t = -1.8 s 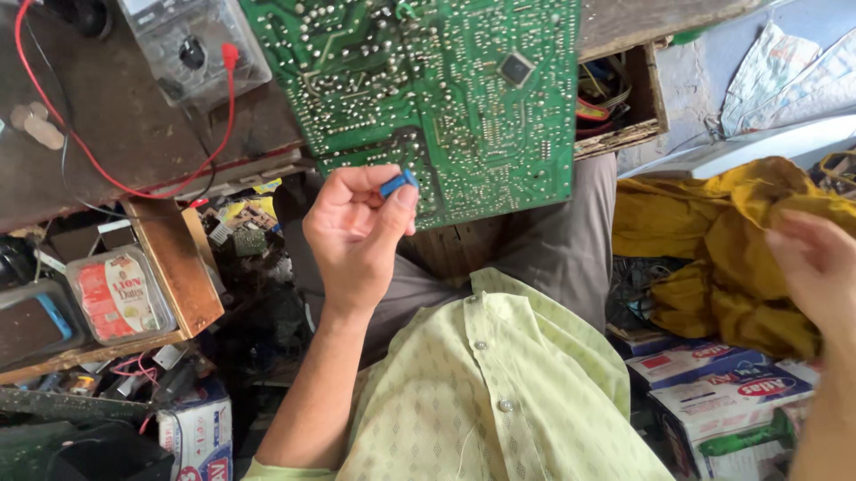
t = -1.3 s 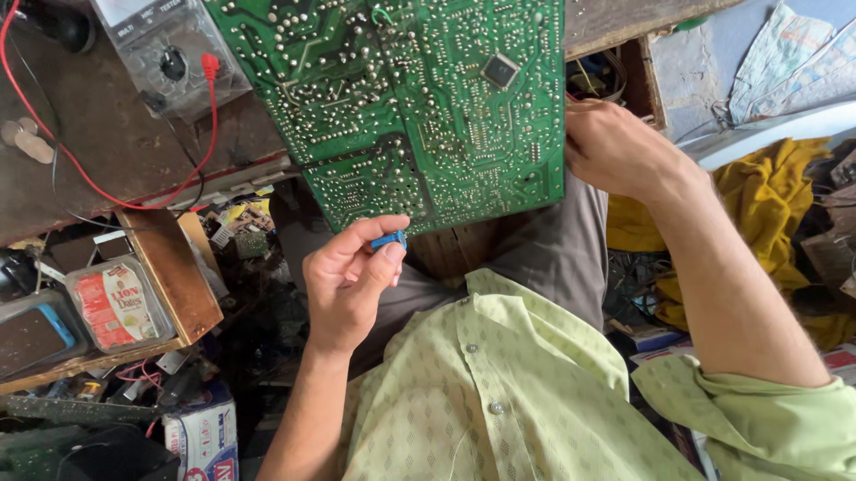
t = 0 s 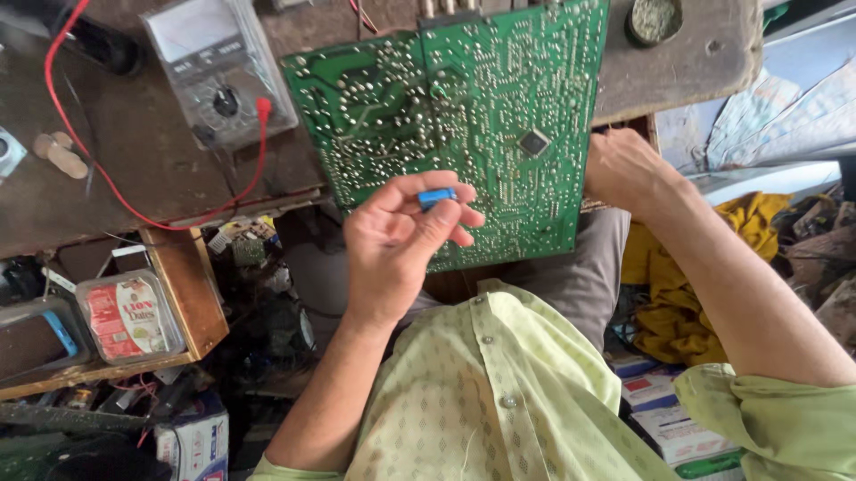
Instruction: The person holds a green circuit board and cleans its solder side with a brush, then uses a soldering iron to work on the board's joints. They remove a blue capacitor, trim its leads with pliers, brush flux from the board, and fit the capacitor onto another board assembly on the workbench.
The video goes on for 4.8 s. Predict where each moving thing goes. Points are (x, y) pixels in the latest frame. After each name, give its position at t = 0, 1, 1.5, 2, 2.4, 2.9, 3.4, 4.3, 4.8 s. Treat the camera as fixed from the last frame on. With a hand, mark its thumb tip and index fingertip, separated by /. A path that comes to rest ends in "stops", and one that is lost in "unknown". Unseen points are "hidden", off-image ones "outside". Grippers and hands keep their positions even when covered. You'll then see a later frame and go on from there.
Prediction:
blue capacitor: (436, 198) (367, 218) (381, 218) (364, 228) (375, 222) (360, 226) (337, 228) (428, 162) (448, 133)
red-handled pliers: hidden hidden hidden (766, 135) (742, 165) (736, 139) outside (717, 186) (561, 225)
gray folding blade knife: hidden hidden hidden (634, 166) (634, 166) (634, 166) (794, 114) (676, 71) (676, 71)
left hand: (450, 208)/(452, 180) (367, 226)/(372, 197) (385, 227)/(390, 201) (364, 235)/(370, 209) (375, 231)/(381, 204) (362, 232)/(366, 206) (340, 233)/(340, 210) (423, 166)/(428, 132) (442, 142)/(444, 98)
right hand: (578, 166)/(583, 167) (597, 177)/(594, 167) (619, 165)/(596, 154) (773, 130)/(778, 122) (757, 145)/(760, 142) (700, 127)/(713, 130) (815, 109)/(852, 96) (748, 170)/(723, 149) (558, 236)/(533, 217)

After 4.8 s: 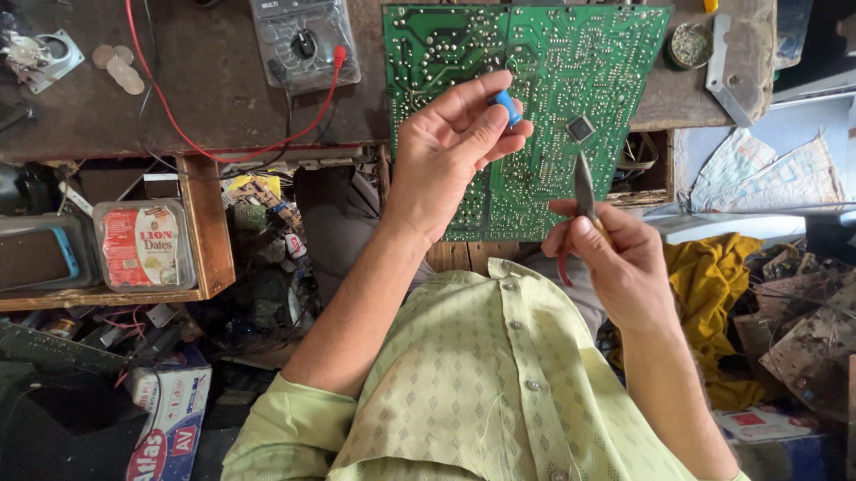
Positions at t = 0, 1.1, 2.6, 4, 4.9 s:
blue capacitor: (506, 108) (553, 147) (517, 128) (550, 177) (538, 164)
red-handled pliers: (584, 214) (550, 210) (564, 228) (548, 223) (584, 224)
left hand: (501, 114)/(507, 77) (536, 148)/(564, 130) (509, 130)/(524, 93) (548, 153)/(548, 154) (536, 137)/(540, 125)
right hand: (581, 222)/(559, 205) (572, 220)/(525, 215) (569, 238)/(544, 237) (562, 232)/(529, 232) (593, 231)/(561, 227)

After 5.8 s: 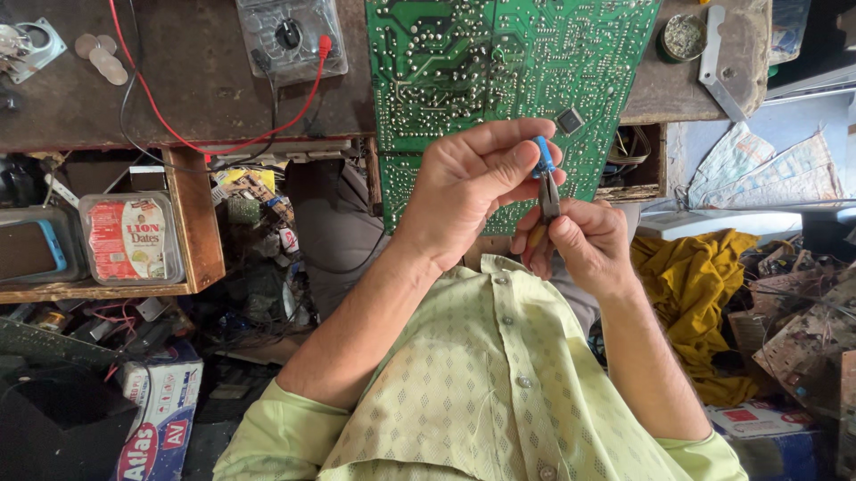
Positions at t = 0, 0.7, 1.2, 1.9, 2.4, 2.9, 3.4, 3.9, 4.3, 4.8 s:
blue capacitor: (542, 155) (548, 162) (508, 142) (378, 201) (387, 206) (420, 250) (496, 229) (510, 216) (514, 220) (513, 223)
red-handled pliers: (547, 214) (551, 216) (645, 199) (609, 179) stops
gray folding blade knife: (709, 72) (709, 72) (709, 72) (709, 72) (822, 219) (701, 242) (564, 268) (566, 253) (548, 247) (544, 249)
left hand: (530, 155)/(549, 129) (533, 160)/(555, 137) (498, 140)/(513, 108) (372, 168)/(380, 149) (383, 183)/(392, 158) (425, 262)/(439, 226) (487, 223)/(492, 215) (506, 226)/(507, 208) (512, 231)/(511, 217) (516, 229)/(511, 222)
right hand: (559, 219)/(527, 225) (558, 221)/(535, 239) (629, 212)/(651, 194) (707, 136)/(731, 97) outside (622, 261)/(605, 228) (582, 254)/(580, 237) (557, 239)/(564, 231) (540, 238)/(546, 232) (537, 239)/(546, 234)

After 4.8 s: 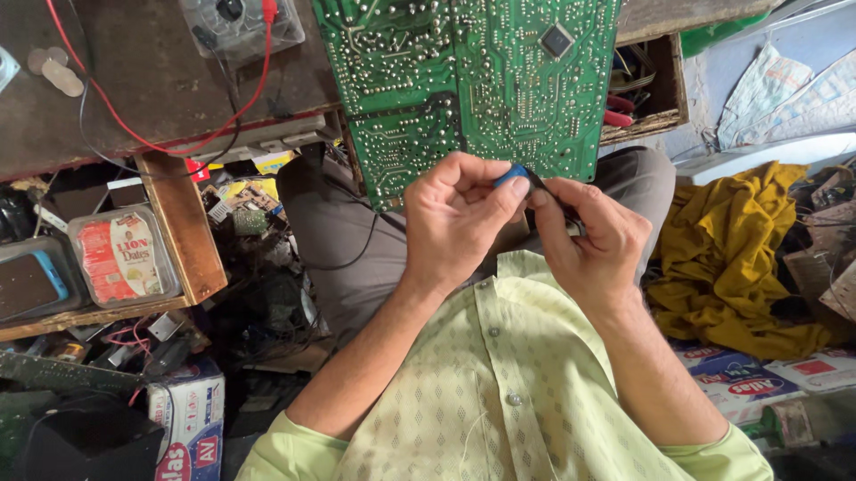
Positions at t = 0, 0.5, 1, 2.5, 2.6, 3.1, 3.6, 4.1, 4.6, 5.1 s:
blue capacitor: (511, 176) (514, 205) (478, 204) hidden (486, 203) (487, 204) (487, 206) (482, 190) (502, 196) (507, 197)
gray folding blade knife: (539, 184) (612, 115) (571, 69) (563, 70) (559, 73) (564, 68) (557, 71) (587, 141) (532, 193) (534, 186)
left hand: (516, 183)/(509, 176) (520, 217)/(512, 205) (484, 214)/(474, 202) unknown
right hand: (543, 192)/(552, 185) (618, 138)/(622, 136) (584, 85)/(592, 82) (581, 81)/(590, 75) (578, 83)/(587, 77) (580, 81)/(589, 71) (578, 81)/(587, 68) (615, 137)/(620, 136) (546, 196)/(556, 188) (547, 190)/(557, 182)

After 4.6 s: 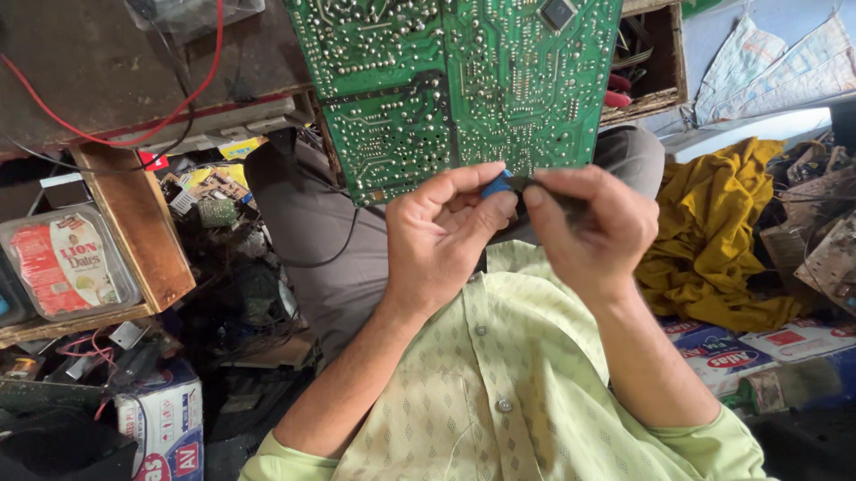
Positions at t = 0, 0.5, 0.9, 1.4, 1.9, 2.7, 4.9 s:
blue capacitor: (495, 186) (501, 186) (500, 188) (491, 185) (485, 183) (486, 184) (472, 196)
gray folding blade knife: (535, 188) (534, 178) (610, 78) (593, 48) (606, 57) (608, 57) outside
left hand: (506, 201)/(503, 169) (504, 204)/(502, 172) (503, 203)/(503, 173) (493, 198)/(493, 171) (490, 196)/(490, 168) (489, 197)/(489, 169) (476, 207)/(463, 151)
right hand: (541, 184)/(552, 176) (541, 178)/(552, 169) (601, 85)/(613, 80) (598, 55)/(601, 41) (601, 55)/(602, 41) (605, 55)/(604, 41) outside

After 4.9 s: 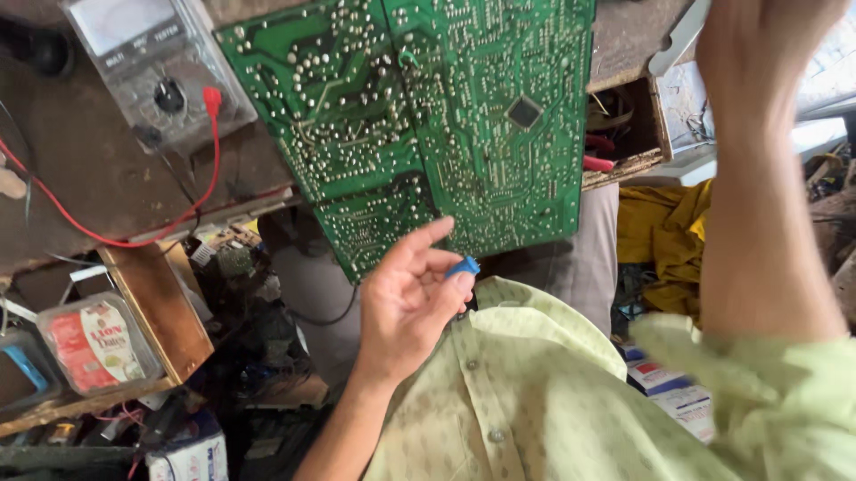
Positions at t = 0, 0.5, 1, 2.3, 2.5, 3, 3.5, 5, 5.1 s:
blue capacitor: (463, 269) (484, 237) hidden hidden hidden hidden hidden hidden hidden
yellow toothbrush: hidden (553, 126) (528, 133) (588, 115) (560, 91) (573, 116) (595, 124) (565, 113) (576, 112)
left hand: (467, 280)/(452, 223) (486, 245)/(471, 141) (481, 238)/(474, 135) (483, 239)/(478, 138) (485, 241)/(478, 140) (484, 239)/(478, 137) (480, 239)/(475, 138) (491, 240)/(482, 137) (492, 240)/(482, 137)
right hand: outside (593, 162)/(589, 141) (577, 152)/(572, 138) (605, 142)/(599, 131) (593, 136)/(591, 124) (594, 154)/(589, 140) (602, 164)/(592, 163) (594, 158)/(587, 142) (600, 154)/(594, 139)

